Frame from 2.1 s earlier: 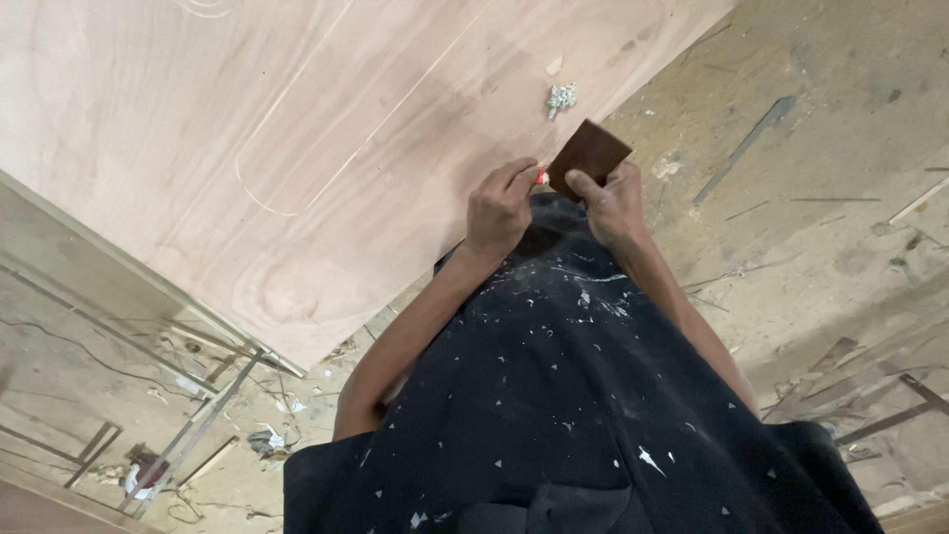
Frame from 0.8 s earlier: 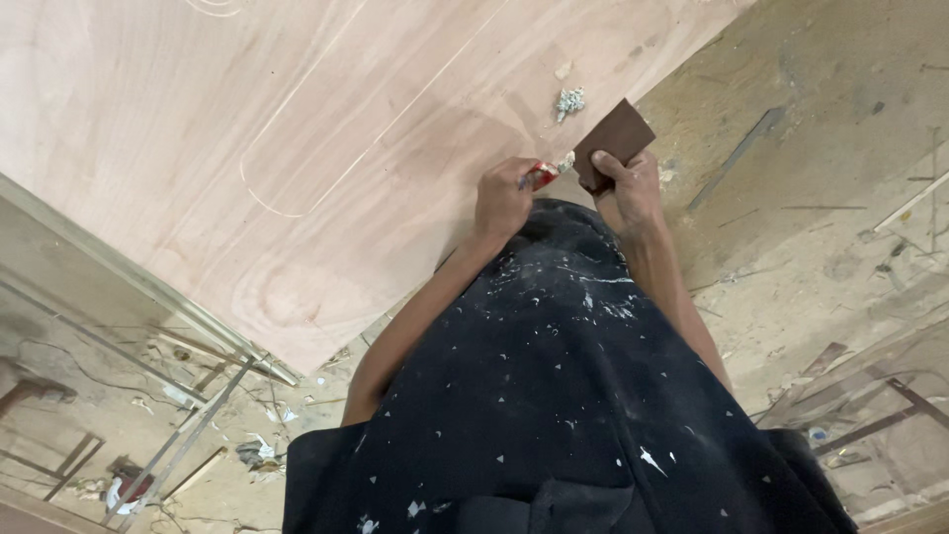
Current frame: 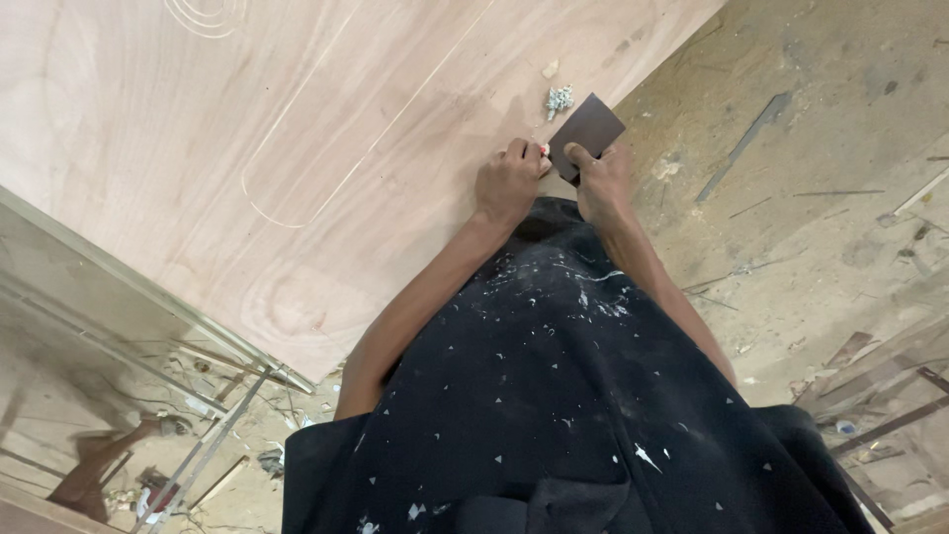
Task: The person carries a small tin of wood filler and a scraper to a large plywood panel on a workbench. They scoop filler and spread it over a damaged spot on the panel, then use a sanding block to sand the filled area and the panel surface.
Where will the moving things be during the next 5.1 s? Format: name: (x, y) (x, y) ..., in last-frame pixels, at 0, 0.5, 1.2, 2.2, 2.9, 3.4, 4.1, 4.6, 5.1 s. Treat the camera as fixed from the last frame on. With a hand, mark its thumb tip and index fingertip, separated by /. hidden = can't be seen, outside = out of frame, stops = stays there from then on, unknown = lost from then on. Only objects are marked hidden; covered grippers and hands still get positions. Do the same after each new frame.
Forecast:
flat brown scraper card: (586, 133) (598, 120) (563, 150) (608, 99) (588, 123) (565, 141) (560, 150) (576, 98) (564, 127)
small red filler container: (543, 150) (551, 127) (503, 133) (507, 130) (508, 129) (511, 127) (513, 139) (520, 139) (521, 145)
small blue cap: hidden hidden (483, 145) (495, 152) (497, 153) (499, 151) (499, 164) (507, 164) (507, 169)
left hand: (544, 160)/(533, 154) (548, 130)/(541, 127) (499, 123)/(502, 120) (502, 133)/(498, 127) (505, 130)/(501, 126) (506, 128)/(503, 124) (506, 138)/(506, 135) (515, 140)/(513, 135) (515, 146)/(515, 142)
right hand: (561, 138)/(564, 132) (579, 104)/(579, 95) (578, 152)/(557, 112) (584, 102)/(590, 97) (579, 119)/(556, 90) (564, 125)/(549, 112) (580, 166)/(568, 124) (579, 105)/(568, 84) (576, 124)/(561, 87)

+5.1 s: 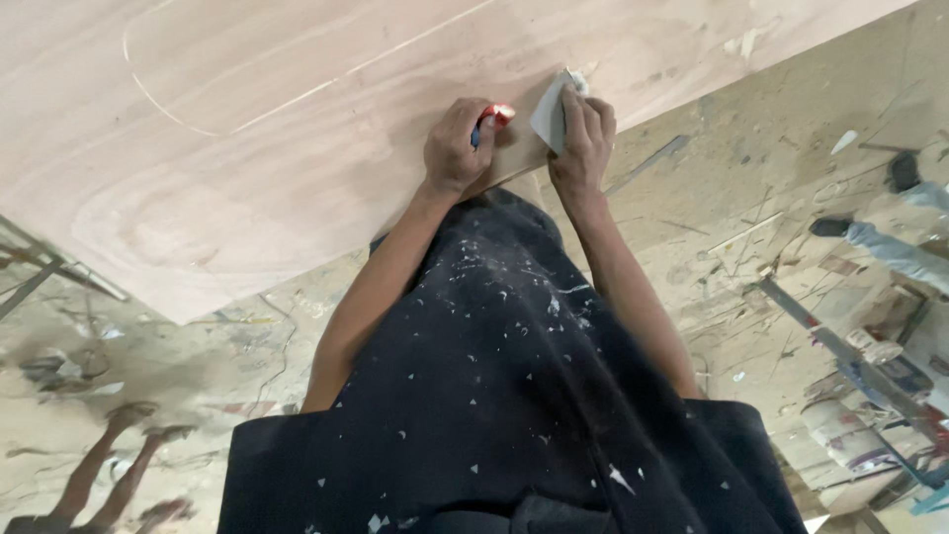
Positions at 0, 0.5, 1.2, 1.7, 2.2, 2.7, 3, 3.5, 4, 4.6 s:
flat brown scraper card: (552, 116) (600, 88) (574, 113) (567, 154) (570, 141) (562, 126) (542, 146) (584, 120) (597, 143) (567, 174)
right hand: (562, 116)/(566, 71) (586, 90)/(581, 54) (575, 115)/(594, 73) (576, 151)/(574, 120) (572, 138)/(564, 113) (535, 130)/(583, 89) (548, 170)/(553, 119) (585, 126)/(582, 93) (591, 141)/(580, 105) (566, 172)/(563, 130)

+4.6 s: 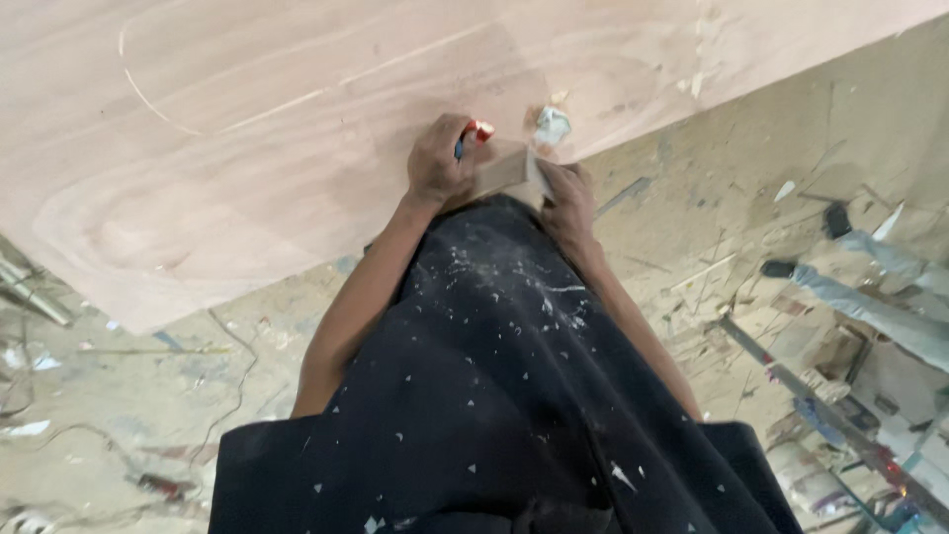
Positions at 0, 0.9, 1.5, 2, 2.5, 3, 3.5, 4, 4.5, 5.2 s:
flat brown scraper card: (543, 178) (529, 131) (571, 124) (513, 156) (503, 135) (547, 132) (572, 109) (509, 125) (510, 114) (552, 98)
small red filler container: (479, 131) (472, 128) (471, 121) (466, 122) (464, 119) (459, 117) (456, 114) (451, 109) stops
small blue cap: (458, 150) (451, 147) (449, 140) (445, 140) (441, 139) (437, 137) (435, 132) (430, 128) stops
left hand: (475, 131)/(476, 125) (467, 128)/(466, 124) (464, 121)/(461, 112) (459, 120)/(457, 113) (455, 119)/(453, 111) (452, 119)/(450, 111) (450, 114)/(449, 107) (445, 108)/(442, 102) stops
right hand: (542, 176)/(539, 134) (534, 137)/(544, 98) (552, 124)/(547, 90) (516, 147)/(507, 120) (505, 145)/(517, 103) (545, 124)/(546, 100) (553, 97)/(552, 67) (501, 120)/(490, 90) (505, 109)/(517, 62) (541, 79)/(541, 66)

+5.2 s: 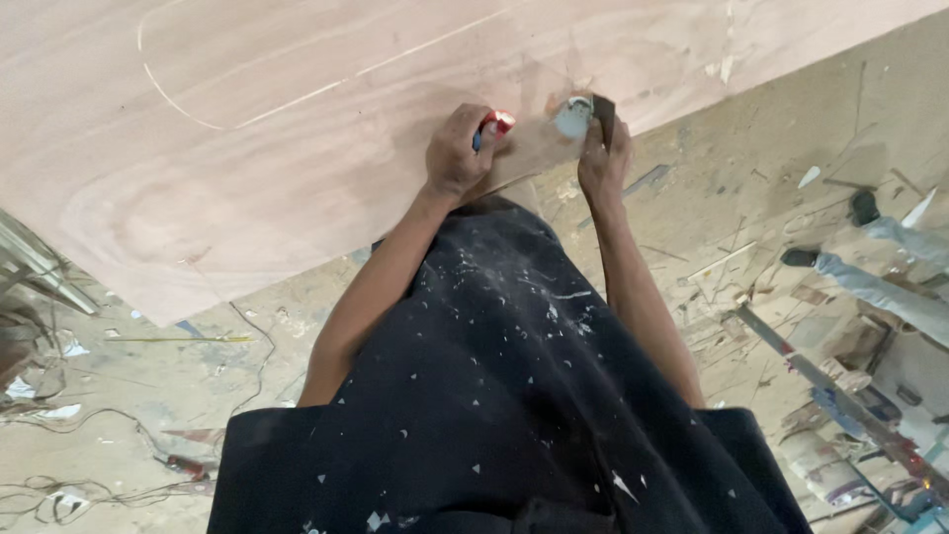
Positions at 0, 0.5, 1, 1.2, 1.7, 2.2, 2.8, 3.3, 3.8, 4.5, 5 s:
flat brown scraper card: (602, 120) (546, 144) (525, 122) (525, 131) (613, 125) (575, 102) (562, 150) (540, 140) (595, 105) (482, 162) (573, 121)
small red filler container: (500, 122) (491, 113) (343, 131) (350, 132) (364, 129) (373, 130) (367, 135) (381, 128) (382, 127) (378, 123) (372, 124)
small blue cap: (477, 141) (472, 127) (424, 138) (406, 143) (359, 154) (370, 157) (363, 160) (375, 156) (378, 155) (373, 148) (365, 150)
left hand: (494, 123)/(491, 117) (492, 102)/(494, 101) (333, 121)/(330, 114) (336, 112)/(335, 105) (355, 123)/(351, 116) (365, 128)/(360, 121) (357, 121)/(350, 112) (372, 130)/(368, 123) (374, 128)/(368, 121) (371, 118)/(364, 106) (372, 107)/(352, 102)
right hand: (593, 101)/(593, 88) (536, 134)/(523, 107) (521, 116)/(530, 93) (540, 137)/(530, 97) (586, 114)/(586, 98) (562, 85)/(556, 70) (545, 126)/(532, 111) (539, 137)/(540, 105) (581, 81)/(585, 75) (490, 142)/(479, 123) (560, 97)/(556, 77)

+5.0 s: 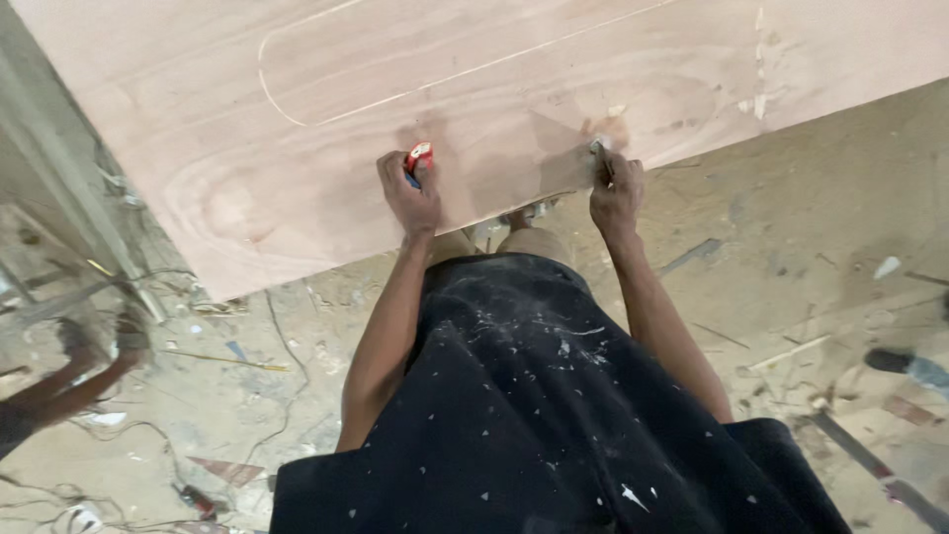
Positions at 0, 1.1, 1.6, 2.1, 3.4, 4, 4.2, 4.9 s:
flat brown scraper card: (605, 165) (516, 323) (508, 318) (550, 214) hidden (590, 115) (567, 138) (548, 148)
small red filler container: (421, 156) (406, 178) stops
small blue cap: (412, 178) (471, 293) (463, 258) (494, 174) hidden (443, 275) (543, 316) (695, 302)
left hand: (422, 141)/(407, 137) (499, 311)/(502, 306) (482, 276)/(480, 269) (510, 152)/(508, 149) (508, 132)/(504, 132) (440, 259)/(434, 255) (528, 309)/(527, 304) (680, 299)/(681, 292)
right hand: (593, 143)/(589, 125) (508, 324)/(519, 302) (540, 318)/(520, 278) (527, 196)/(568, 174) (486, 204)/(484, 192) (590, 129)/(562, 119) (588, 146)/(552, 149) (574, 130)/(557, 146)

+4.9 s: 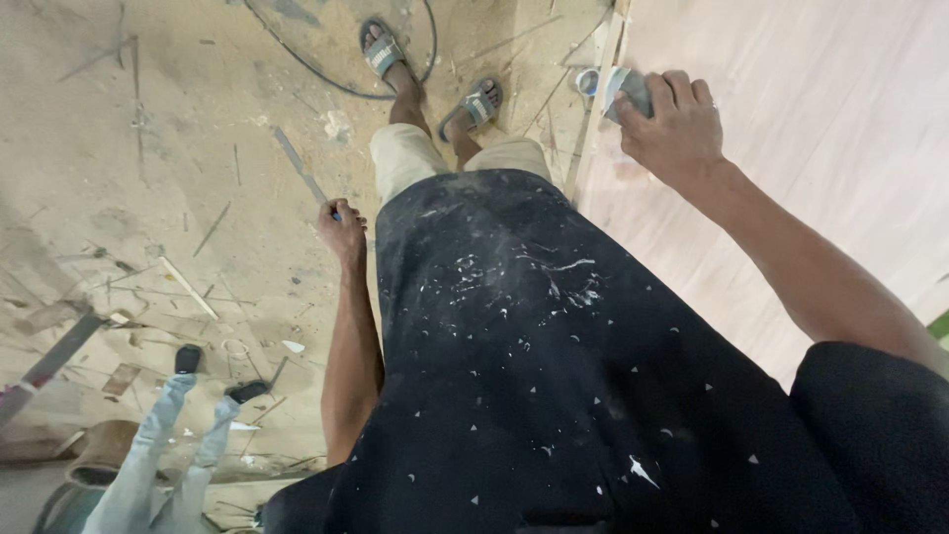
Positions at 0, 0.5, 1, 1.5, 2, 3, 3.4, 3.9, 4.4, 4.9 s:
flat brown scraper card: (630, 96) (616, 116) (635, 121) (627, 110) (620, 93) (623, 75) (630, 79) (638, 79) (619, 89) (628, 48)
small blue cap: (337, 215) (343, 227) (340, 228) (336, 233) (340, 250) (328, 237) (342, 235) (338, 233) (334, 232) (345, 241)
left hand: (341, 201)/(347, 202) (344, 213)/(350, 213) (342, 215)/(348, 214) (339, 222)/(345, 220) (342, 236)/(349, 236) (330, 225)/(337, 224) (344, 222)/(350, 220) (341, 220)/(347, 218) (338, 220)/(344, 218) (345, 226)/(352, 225)
right hand: (634, 130)/(630, 107) (609, 150)/(603, 117) (635, 149)/(625, 125) (639, 141)/(626, 119) (626, 118)/(610, 98) (624, 103)/(609, 81) (639, 107)/(624, 84) (642, 108)/(630, 89) (628, 115)/(613, 96) (629, 80)/(614, 50)

